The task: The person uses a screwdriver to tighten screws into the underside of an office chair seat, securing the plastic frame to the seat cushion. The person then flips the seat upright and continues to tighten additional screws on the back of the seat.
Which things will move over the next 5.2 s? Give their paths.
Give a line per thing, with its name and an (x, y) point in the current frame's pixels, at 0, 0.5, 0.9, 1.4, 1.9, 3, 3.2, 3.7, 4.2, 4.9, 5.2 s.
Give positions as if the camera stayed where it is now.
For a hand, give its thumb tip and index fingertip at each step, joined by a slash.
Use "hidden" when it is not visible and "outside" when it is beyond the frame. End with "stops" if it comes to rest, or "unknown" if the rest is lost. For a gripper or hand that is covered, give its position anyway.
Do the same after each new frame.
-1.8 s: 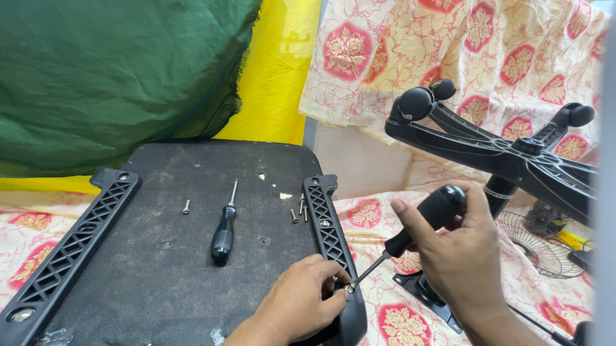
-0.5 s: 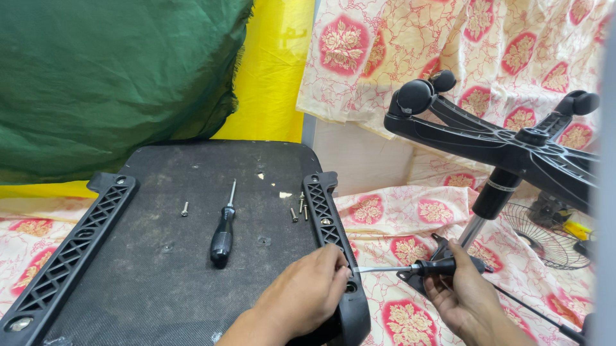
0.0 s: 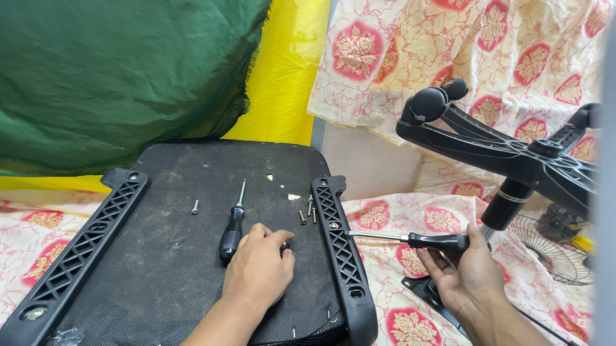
black-handled flathead screwdriver: (425, 241) (423, 216) (408, 194) (402, 202) (405, 191) (115, 217) (67, 226) (32, 229) outside outside outside
silver screw with washer: (35, 312) (35, 312) (35, 312) (35, 312) (35, 312) (35, 312) (35, 312) (16, 314) outside outside outside
silver screw: (285, 246) hidden hidden hidden hidden hidden (170, 245) hidden hidden hidden hidden
left hand: (288, 251)/(288, 236) (332, 237)/(326, 221) (335, 234)/(331, 221) (335, 234)/(332, 226) (336, 234)/(333, 227) (94, 295)/(118, 272) (102, 328)/(117, 275) (112, 322)/(129, 297) (105, 317)/(124, 294) (93, 316)/(115, 295) (88, 319)/(113, 295)
right hand: (474, 227)/(453, 238) (464, 199)/(459, 206) (437, 164)/(434, 178) (429, 172)/(423, 186) (435, 159)/(429, 173) (120, 165)/(146, 147) (65, 176)/(97, 149) (33, 174)/(65, 147) outside/(3, 152) outside outside

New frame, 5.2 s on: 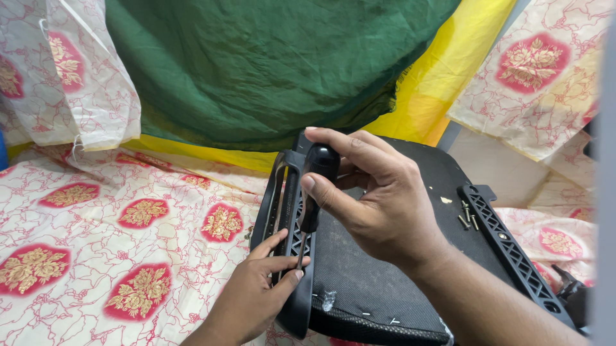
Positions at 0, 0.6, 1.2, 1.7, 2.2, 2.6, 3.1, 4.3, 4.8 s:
black-handled flathead screwdriver: (311, 213) (312, 218) (316, 216) (313, 215) (313, 217) (314, 218) (316, 219) (325, 231) (322, 234)
silver screw with washer: (297, 269) (296, 266) (295, 267) (293, 267) (293, 268) (293, 268) (293, 267) (292, 278) (292, 281)
left hand: (299, 276)/(308, 260) (296, 270)/(306, 253) (295, 270)/(304, 254) (315, 316)/(304, 245) (304, 335)/(300, 231) (302, 333)/(300, 230) (303, 330)/(301, 229) (298, 323)/(296, 229) (299, 318)/(293, 228)
right hand: (307, 181)/(308, 135) (298, 189)/(306, 137) (311, 177)/(312, 135) (305, 189)/(306, 141) (310, 188)/(306, 145) (323, 191)/(305, 146) (327, 188)/(301, 135) (320, 190)/(309, 152) (315, 199)/(305, 148)

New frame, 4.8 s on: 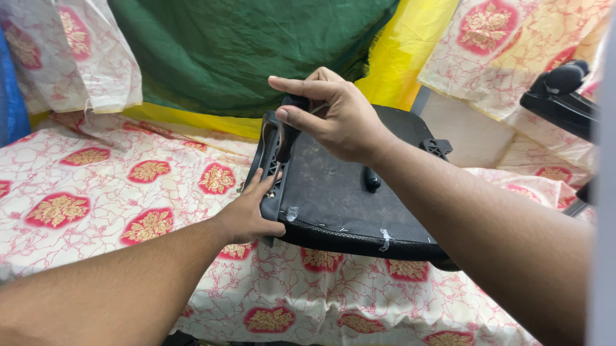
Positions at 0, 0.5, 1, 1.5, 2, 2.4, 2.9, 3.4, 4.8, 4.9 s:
black-handled flathead screwdriver: (286, 146) (278, 148) (276, 144) (271, 144) (270, 144) (275, 145) (272, 143) stops
left hand: (281, 235)/(277, 170) (285, 220)/(272, 178) (271, 189)/(275, 184) (272, 190)/(277, 187) (273, 193)/(279, 188) (273, 194)/(276, 192) (272, 195)/(273, 190) (263, 202)/(275, 192) (266, 194)/(275, 191) (267, 194)/(275, 193)
right hand: (279, 119)/(271, 84) (272, 118)/(267, 78) (277, 112)/(274, 76) (262, 116)/(265, 81) (264, 114)/(260, 77) (277, 114)/(269, 77) (267, 108)/(266, 72) (275, 107)/(272, 74) (269, 119)/(270, 61) (272, 121)/(274, 65)

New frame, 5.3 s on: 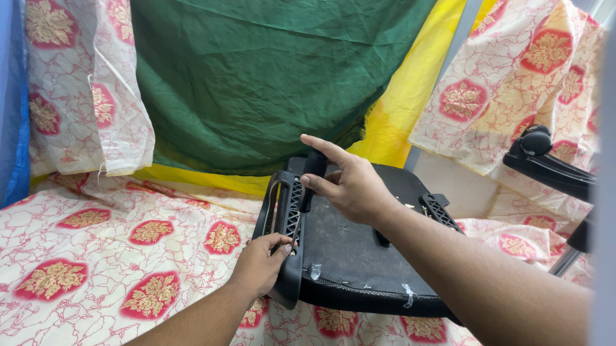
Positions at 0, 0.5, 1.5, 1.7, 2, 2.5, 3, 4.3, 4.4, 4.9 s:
left hand: (290, 246)/(295, 245) (291, 249)/(296, 248) (313, 269)/(275, 238) stops
right hand: (302, 180)/(303, 135) (303, 182)/(303, 135) (301, 176)/(305, 139) (305, 174)/(307, 131) (304, 171)/(303, 131) (304, 173)/(303, 128) (303, 169)/(295, 131) (311, 168)/(308, 139) (314, 163)/(307, 132) (317, 163)/(304, 141)

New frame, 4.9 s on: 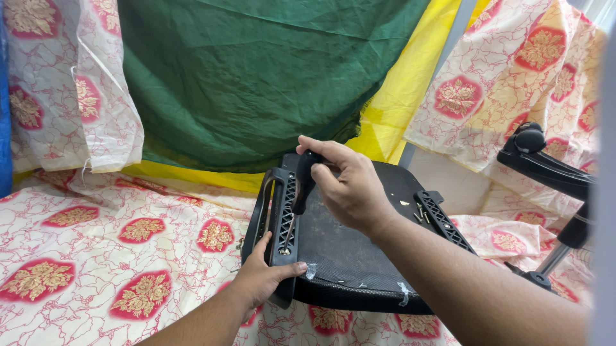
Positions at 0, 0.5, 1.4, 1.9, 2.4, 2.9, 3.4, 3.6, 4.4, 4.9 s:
black-handled flathead screwdriver: (300, 200) (300, 199) (298, 201) (298, 199) (334, 195) (382, 216) (394, 223) (378, 216) (322, 205) (355, 195)
bunch of metal screws: (421, 212) (421, 212) (421, 212) (421, 212) (421, 212) (421, 212) (421, 212) (421, 212) (407, 234) (404, 218)
left hand: (305, 268)/(267, 236) (305, 268)/(268, 235) (306, 266)/(267, 236) (307, 260)/(273, 235) (291, 243)/(282, 226) (286, 252)/(278, 253) (338, 225)/(335, 220) (369, 211)/(353, 206) (336, 213)/(315, 211) (365, 191)/(357, 195)
right hand: (311, 163)/(297, 139) (308, 162)/(300, 134) (301, 168)/(294, 140) (295, 172)/(296, 144) (356, 159)/(362, 150) (425, 215)/(421, 218) (396, 223)/(393, 225) (377, 232)/(380, 216) (400, 247)/(397, 243) (397, 205)/(392, 210)

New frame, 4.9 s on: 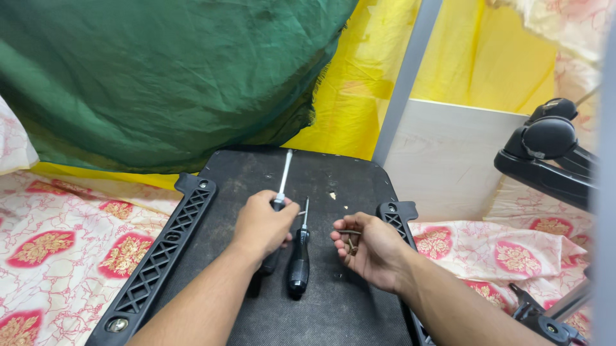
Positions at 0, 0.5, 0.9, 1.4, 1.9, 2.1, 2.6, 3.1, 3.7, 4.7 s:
black-handled flathead screwdriver: (276, 211) (286, 218) (289, 225) (300, 228) (269, 207) (281, 187) (274, 220) stops
bunch of metal screws: (349, 240) (355, 232) (376, 246) (367, 229) (379, 238) (391, 234) (405, 238) (403, 236) (402, 235) (371, 216)
left hand: (296, 204)/(290, 207) (316, 212)/(309, 216) (316, 222)/(312, 226) (307, 200)/(317, 216) (277, 218)/(269, 205) (289, 213)/(284, 193) (383, 256)/(377, 237) (368, 246)/(358, 236) (367, 219)/(371, 210) (331, 188)/(345, 201)
right hand: (348, 218)/(339, 227) (352, 220)/(344, 218) (360, 244)/(380, 242) (370, 218)/(361, 217) (387, 228)/(389, 235) (391, 221)/(384, 225) (414, 212)/(393, 217) (407, 208)/(391, 216) (415, 216)/(391, 216) (386, 190)/(360, 195)

